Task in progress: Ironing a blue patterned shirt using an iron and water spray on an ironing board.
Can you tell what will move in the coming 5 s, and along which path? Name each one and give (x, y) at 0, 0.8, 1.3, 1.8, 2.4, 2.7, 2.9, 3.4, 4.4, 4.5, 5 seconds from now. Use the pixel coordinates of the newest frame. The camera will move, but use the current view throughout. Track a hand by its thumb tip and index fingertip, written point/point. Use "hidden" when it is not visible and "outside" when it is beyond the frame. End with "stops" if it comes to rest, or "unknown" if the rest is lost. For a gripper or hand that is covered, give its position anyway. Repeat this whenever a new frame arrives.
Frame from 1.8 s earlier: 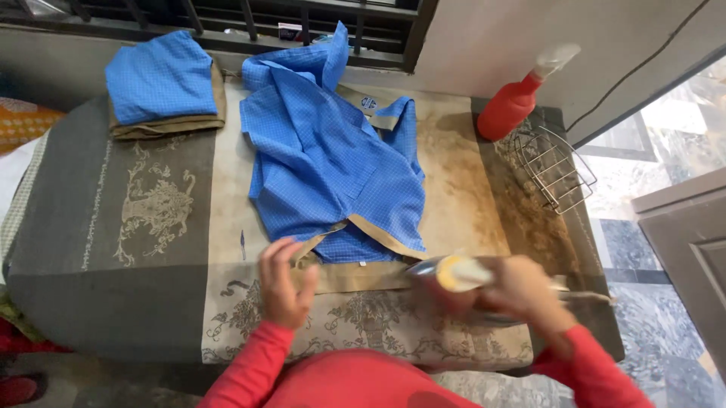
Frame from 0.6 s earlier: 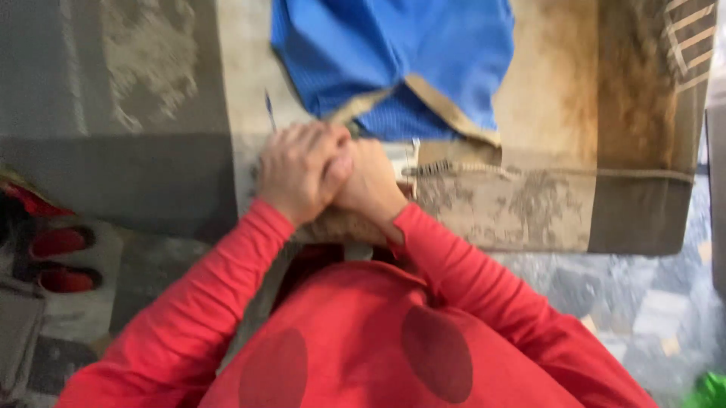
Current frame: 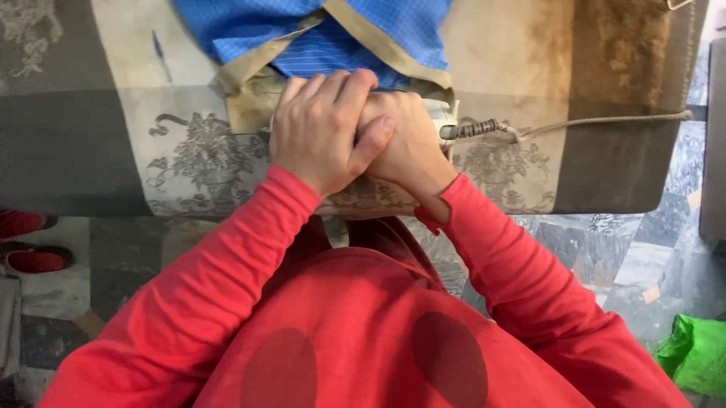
cream and steel clothes iron: (380, 130) (423, 127) (265, 116) (311, 109) (472, 117) (453, 109) (413, 104) (268, 94) (425, 116) (447, 119) (461, 122)
left hand: (392, 116)/(370, 84) (455, 112)/(421, 88) (255, 88)/(234, 83) (324, 81)/(294, 76) (534, 87)/(492, 73) (505, 78)/(467, 66) (443, 76)/(411, 64) (267, 64)/(249, 61) (461, 81)/(427, 77) (495, 83)/(459, 79) (501, 72)/(479, 62)
right hand: (346, 133)/(362, 126) (396, 123)/(415, 116) (223, 108)/(239, 109) (291, 100)/(305, 108) (463, 120)/(483, 109) (439, 115)/(459, 101) (386, 113)/(403, 95) (217, 71)/(235, 91) (401, 132)/(411, 116) (428, 136)/(439, 119) (439, 126)/(460, 106)

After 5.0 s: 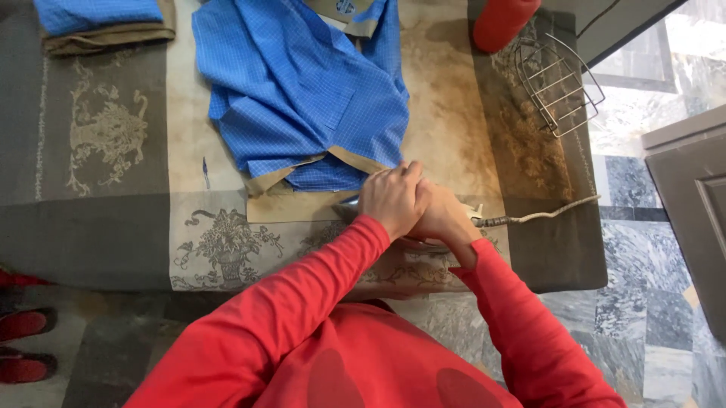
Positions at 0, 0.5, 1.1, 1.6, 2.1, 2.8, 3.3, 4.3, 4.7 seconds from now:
cream and steel clothes iron: (411, 215) (328, 215) (251, 219) (310, 213) (407, 222) (386, 222) (273, 215) (312, 204) (371, 205)
left hand: (426, 180)/(414, 175) (322, 180)/(319, 164) (234, 194)/(232, 172) (304, 184)/(300, 175) (425, 187)/(412, 190) (397, 186)/(388, 191) (262, 179)/(261, 188) (306, 168)/(301, 178) (388, 172)/(381, 179)
right hand: (395, 220)/(412, 204) (302, 187)/(316, 204) (216, 222)/(229, 226) (286, 221)/(302, 205) (389, 231)/(412, 207) (358, 229)/(379, 206) (253, 220)/(271, 212) (301, 212)/(319, 205) (359, 210)/(375, 202)

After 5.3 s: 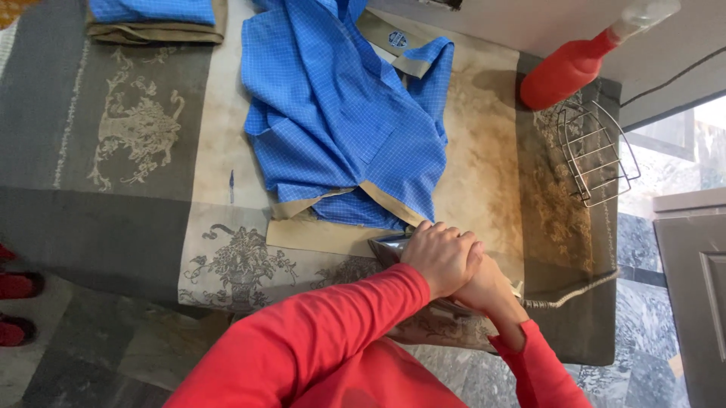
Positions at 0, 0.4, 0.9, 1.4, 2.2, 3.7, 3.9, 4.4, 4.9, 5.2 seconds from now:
cream and steel clothes iron: (445, 272) (380, 255) (307, 244) (350, 265) (552, 334) (555, 298) stops
blue checked shirt with khaki collar: (344, 119) (344, 119) (344, 119) (344, 119) (344, 119) (338, 95) (351, 127) (356, 176) (328, 163) (319, 160)
left hand: (479, 244)/(463, 247) (401, 221)/(393, 225) (311, 207)/(309, 210) (359, 234)/(346, 239) (419, 268)/(432, 255) (430, 153)/(419, 153) (417, 108)/(412, 108) (346, 182)/(367, 130) (303, 133)/(313, 119) (272, 91)/(277, 88)
right hand: (426, 268)/(441, 260) (358, 245)/(379, 237) (280, 223)/(302, 227) (325, 254)/(341, 253) (547, 316)/(547, 301) (371, 238)/(377, 234) (409, 221)/(405, 214) (534, 242)/(548, 208) (446, 179)/(459, 161) (423, 166)/(427, 141)

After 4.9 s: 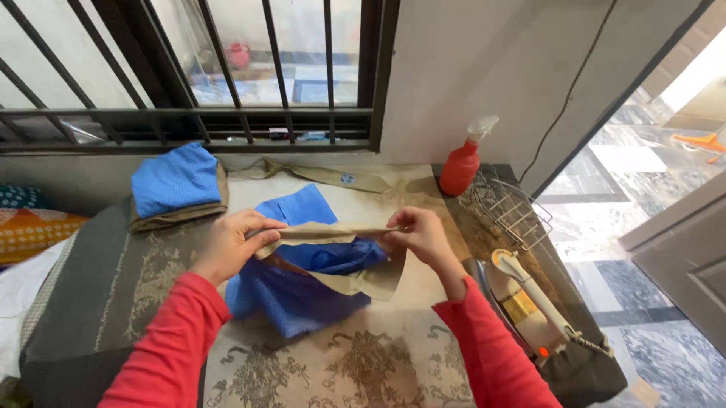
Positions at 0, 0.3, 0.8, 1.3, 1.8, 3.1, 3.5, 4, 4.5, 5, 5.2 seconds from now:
cream and steel clothes iron: (518, 304) (518, 304) (518, 304) (518, 304) (518, 304) (518, 304) (518, 304) (518, 304) (487, 318) (379, 330) (371, 327)
blue checked shirt with khaki collar: (312, 266) (304, 266) (303, 264) (285, 149) (312, 238) (323, 248) (322, 250) (319, 249) (313, 252) (310, 244) (309, 242)
left hand: (279, 235)/(284, 226) (257, 219)/(259, 217) (243, 205)/(246, 209) (242, 132)/(245, 127) (308, 339)/(314, 332) (313, 341)/(319, 340) (314, 343)/(325, 334) (316, 344)/(325, 336) (313, 345)/(322, 336) (310, 342)/(315, 337) (304, 344)/(309, 341)
right hand: (387, 238)/(390, 224) (363, 232)/(359, 218) (348, 200)/(349, 198) (385, 104)/(385, 97) (398, 324)/(413, 311) (418, 317)/(422, 294) (351, 348)/(348, 330) (391, 328)/(394, 292) (469, 309)/(485, 295) (375, 339)/(380, 322) (370, 339)/(376, 321)

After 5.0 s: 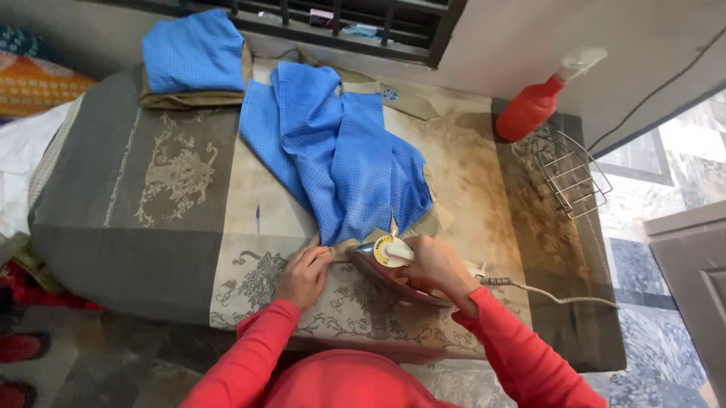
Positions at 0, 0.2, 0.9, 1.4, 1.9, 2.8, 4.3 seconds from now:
cream and steel clothes iron: (406, 270) (396, 264) (371, 263) (405, 282) (512, 313) (534, 316) (427, 290)
left hand: (326, 261)/(333, 257) (321, 261)/(327, 260) (301, 257)/(305, 253) (319, 260)/(316, 259) (318, 263)/(316, 262) (326, 263)/(316, 268) (317, 262)/(310, 267)
right hand: (396, 276)/(404, 260) (390, 274)/(398, 257) (363, 271)/(373, 254) (398, 279)/(410, 267) (508, 301)/(522, 296) (397, 250)/(403, 243) (433, 292)/(433, 269)

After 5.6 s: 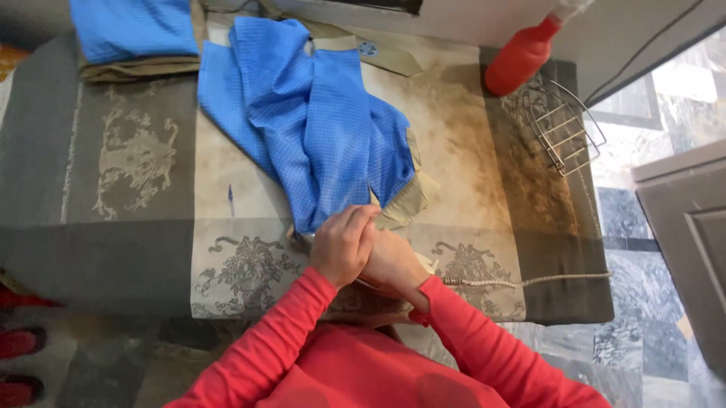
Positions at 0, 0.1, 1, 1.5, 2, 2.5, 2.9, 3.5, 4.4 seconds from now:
cream and steel clothes iron: (369, 261) (370, 262) (471, 282) (524, 241) (530, 241) stops
blue checked shirt with khaki collar: (312, 130) (312, 130) (312, 130) (319, 127) (319, 124) (312, 124) (321, 118) (301, 147) (303, 157)
left hand: (369, 225)/(379, 213) (371, 226)/(379, 215) (497, 251)/(507, 238) (409, 236)/(416, 216) (394, 219)/(398, 210) (395, 216)/(386, 215) (329, 161)/(330, 153) (283, 235)/(285, 208) (263, 254)/(217, 220)
right hand: (353, 252)/(363, 252) (356, 247)/(361, 248) (464, 258)/(472, 263) (528, 225)/(546, 212) (443, 232)/(452, 213) (434, 220)/(454, 193) (421, 167)/(417, 168) (395, 199)/(391, 190) (370, 232)/(369, 214)

